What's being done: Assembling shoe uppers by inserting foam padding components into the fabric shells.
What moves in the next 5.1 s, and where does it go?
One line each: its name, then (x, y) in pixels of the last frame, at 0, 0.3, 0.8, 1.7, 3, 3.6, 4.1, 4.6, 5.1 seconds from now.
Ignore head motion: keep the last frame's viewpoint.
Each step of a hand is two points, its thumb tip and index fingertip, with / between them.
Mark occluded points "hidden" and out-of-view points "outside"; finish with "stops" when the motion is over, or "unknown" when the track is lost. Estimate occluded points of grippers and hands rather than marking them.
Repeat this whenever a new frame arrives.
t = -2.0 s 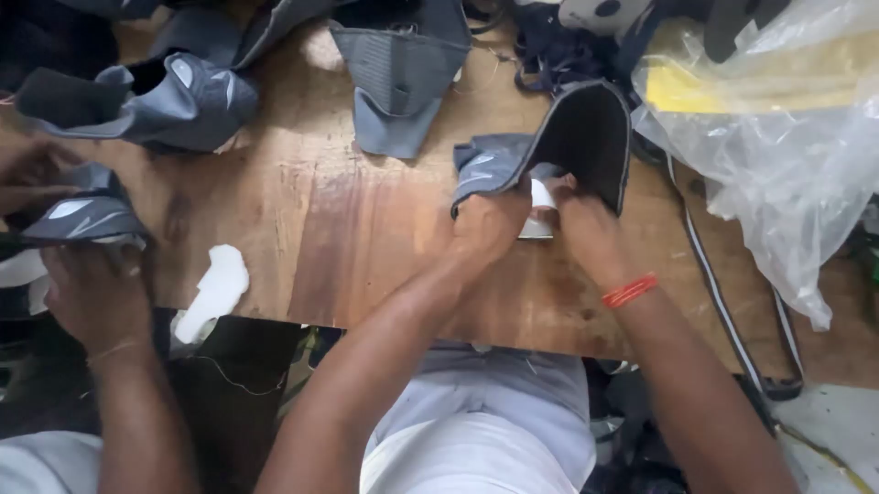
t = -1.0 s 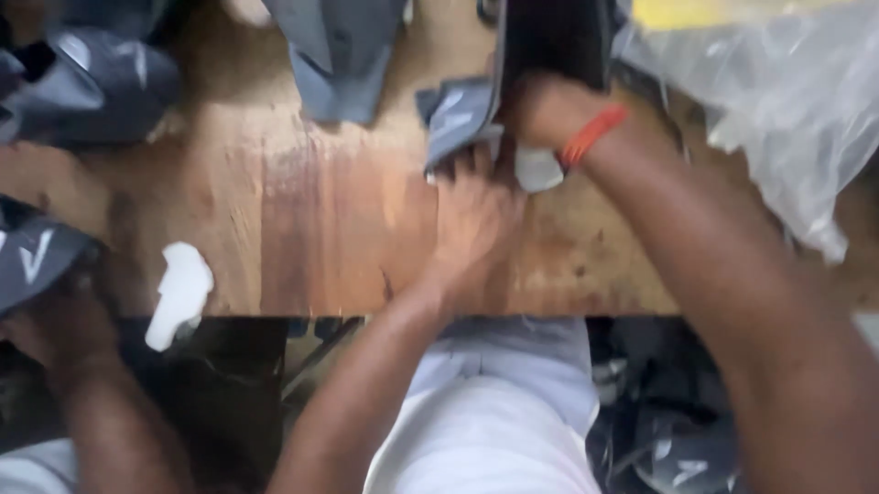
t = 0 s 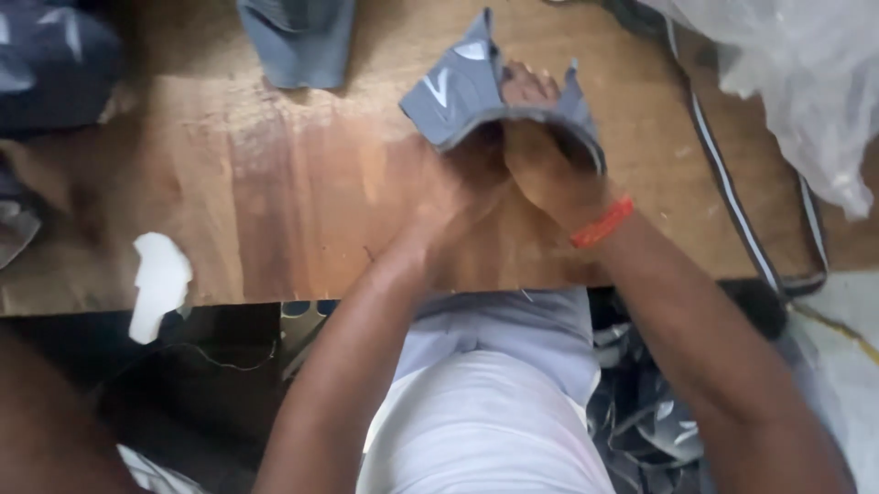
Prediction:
grey fabric shoe upper: (488, 99) (501, 108) (541, 108) (486, 100) (470, 136) (489, 115) (503, 152) (501, 121) (509, 94)
left hand: (500, 164)/(504, 119) (491, 171)/(505, 118) (469, 133)/(477, 95) (461, 187)/(483, 151) (455, 179)/(466, 142) (483, 142)/(482, 139) (488, 175)/(496, 142) (473, 204)/(476, 198) (484, 180)/(490, 151)
right hand: (510, 125)/(497, 97) (504, 127)/(491, 88) (506, 153)/(494, 120) (498, 163)/(483, 116) (491, 186)/(477, 146) (509, 167)/(491, 126) (510, 184)/(482, 141) (516, 140)/(501, 125) (503, 134)/(479, 98)

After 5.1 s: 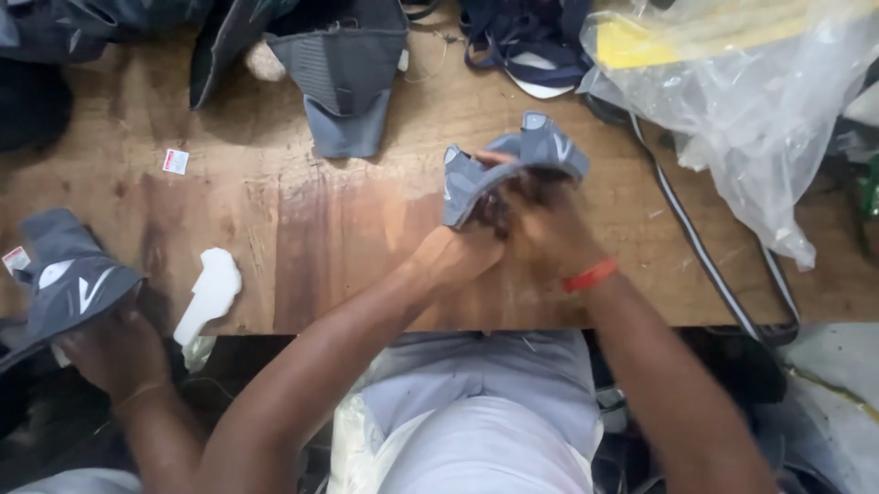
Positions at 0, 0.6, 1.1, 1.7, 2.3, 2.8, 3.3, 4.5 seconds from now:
grey fabric shoe upper: (511, 165) (423, 165) (444, 166) (426, 157) (475, 172) (455, 178) (454, 152) (482, 184)
left hand: (491, 235)/(496, 211) (421, 197)/(433, 176) (444, 193)/(451, 179) (443, 184)/(447, 161) (490, 183)/(489, 163) (473, 185)/(478, 156) (482, 155)/(496, 162) (471, 218)/(467, 173)
right hand: (505, 195)/(485, 167) (465, 196)/(449, 169) (476, 204)/(464, 169) (466, 197)/(454, 178) (508, 198)/(506, 186) (498, 213)/(498, 199) (507, 191)/(512, 189) (479, 256)/(490, 206)

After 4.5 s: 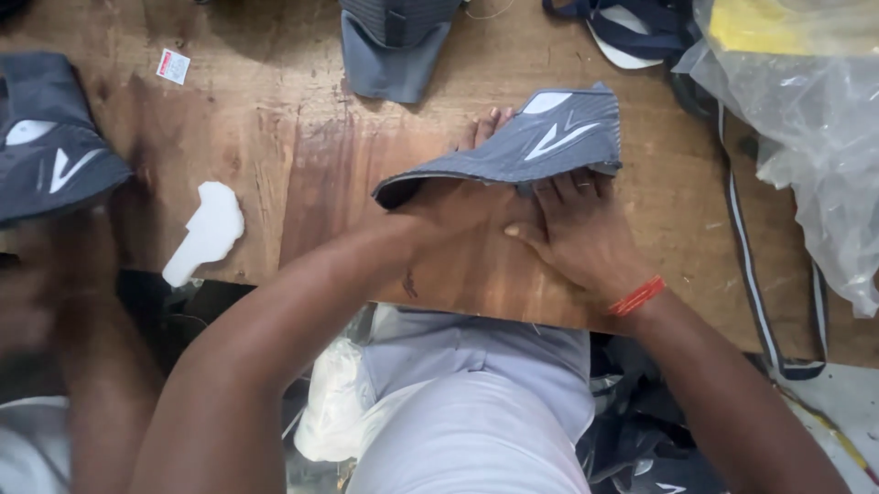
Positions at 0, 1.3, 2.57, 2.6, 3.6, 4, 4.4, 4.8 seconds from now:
grey fabric shoe upper: (529, 144) (527, 138) (569, 120) (565, 136) (572, 149) (571, 154) (575, 141) (581, 138)
left hand: (505, 180)/(512, 128) (496, 187)/(506, 147) (544, 133)/(518, 47) (542, 133)/(519, 48) (527, 142)/(535, 133) (518, 160)/(531, 115) (506, 146)/(528, 115) (526, 142)/(543, 115)
right hand: (514, 226)/(536, 172) (528, 183)/(532, 158) (533, 232)/(548, 217) (527, 243)/(540, 230) (533, 169)/(527, 164) (558, 180)/(542, 152) (557, 164)/(547, 120) (535, 154)/(559, 108)

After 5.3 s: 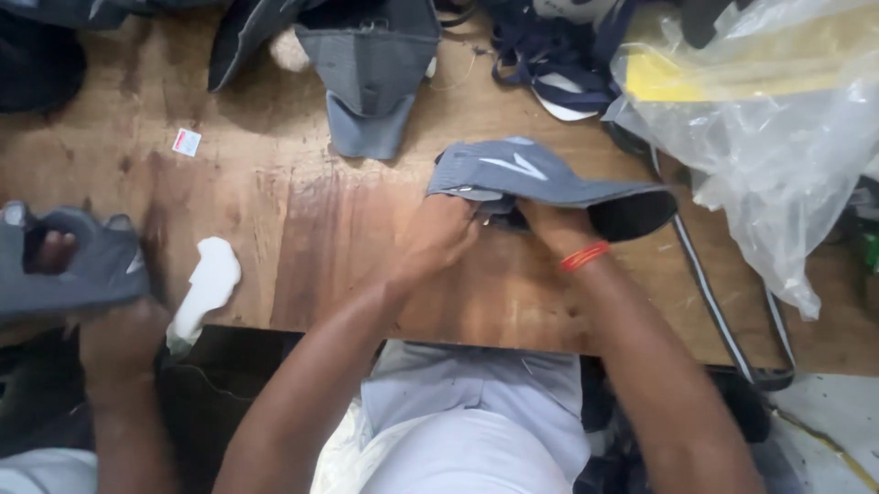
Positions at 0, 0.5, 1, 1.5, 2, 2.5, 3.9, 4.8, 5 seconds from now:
grey fabric shoe upper: (538, 181) (541, 183) (536, 188) (526, 196) (549, 198) (574, 198) (403, 70) stops
grey fabric shoe upper: (368, 69) (368, 69) (368, 69) (368, 69) (368, 69) (368, 69) (599, 199) (552, 354) (556, 366)
left hand: (486, 214)/(492, 194) (493, 237)/(502, 216) (493, 252)/(506, 212) (529, 271)/(529, 209) (534, 310)/(505, 287) (493, 194)/(502, 135) (517, 292)/(526, 287) (508, 221)/(535, 150) (534, 196)/(557, 176)
right hand: (515, 185)/(519, 159) (525, 199)/(522, 172) (533, 213)/(534, 182) (541, 275)/(519, 265) (507, 238)/(503, 220) (483, 271)/(467, 243) (620, 217)/(632, 188) (613, 311)/(582, 281) (613, 301)/(579, 269)

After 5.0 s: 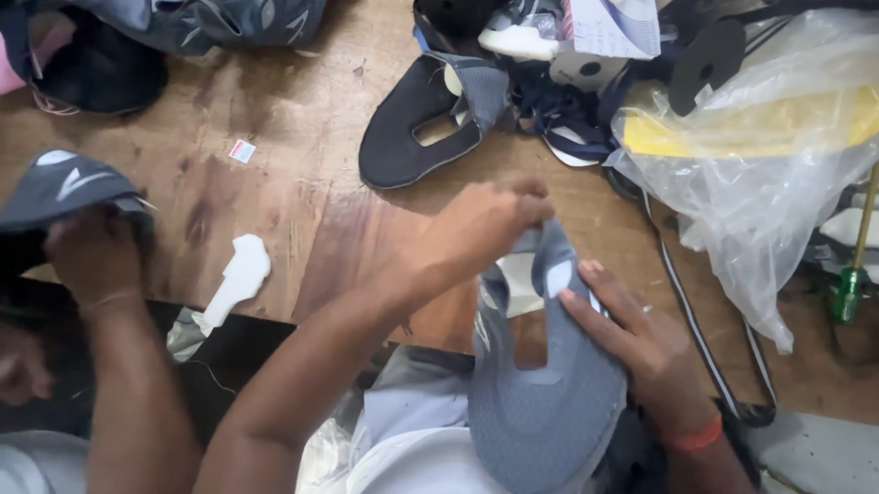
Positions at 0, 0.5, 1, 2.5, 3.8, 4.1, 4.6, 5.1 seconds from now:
grey fabric shoe upper: (545, 357) (507, 231) (500, 191) (506, 188) (543, 230) (514, 233) (559, 208) (530, 191)
left hand: (529, 227)/(549, 211) (544, 322)/(538, 312) (507, 250)/(526, 226) (533, 281)/(523, 236) (525, 263)/(527, 243) (514, 266)/(523, 246) (520, 263)/(524, 250) (502, 230)/(517, 211)
right hand: (597, 318)/(567, 286) (573, 246)/(557, 230) (504, 244)/(493, 216) (506, 233)/(508, 229) (534, 258)/(523, 241) (530, 257)/(520, 231) (542, 245)/(535, 235) (540, 270)/(532, 262)

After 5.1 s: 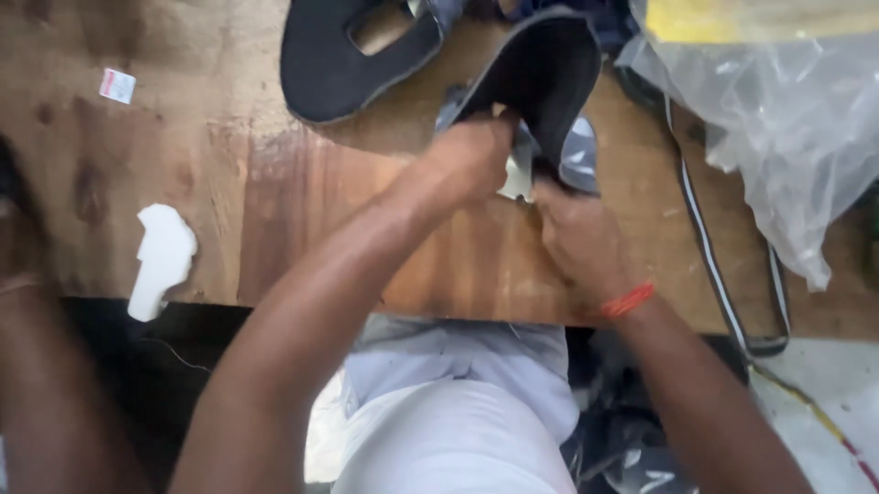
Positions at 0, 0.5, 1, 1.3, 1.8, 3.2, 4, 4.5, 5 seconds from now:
grey fabric shoe upper: (536, 103) (524, 150) (542, 144) (548, 148) (535, 109) (542, 126) (474, 103) (469, 148) (478, 161)
left hand: (498, 155)/(517, 127) (488, 213)/(508, 185) (522, 159)/(528, 99) (514, 180)/(527, 152) (521, 155)/(525, 131) (493, 218)/(500, 195) (475, 174)/(481, 155) (474, 165)/(477, 134) (492, 165)/(503, 138)
right hand: (544, 204)/(535, 193) (536, 196)/(524, 157) (549, 201)/(544, 170) (540, 206)/(534, 165) (548, 197)/(538, 168) (548, 155)/(541, 145) (486, 176)/(491, 150) (514, 170)/(499, 139) (514, 192)/(514, 178)

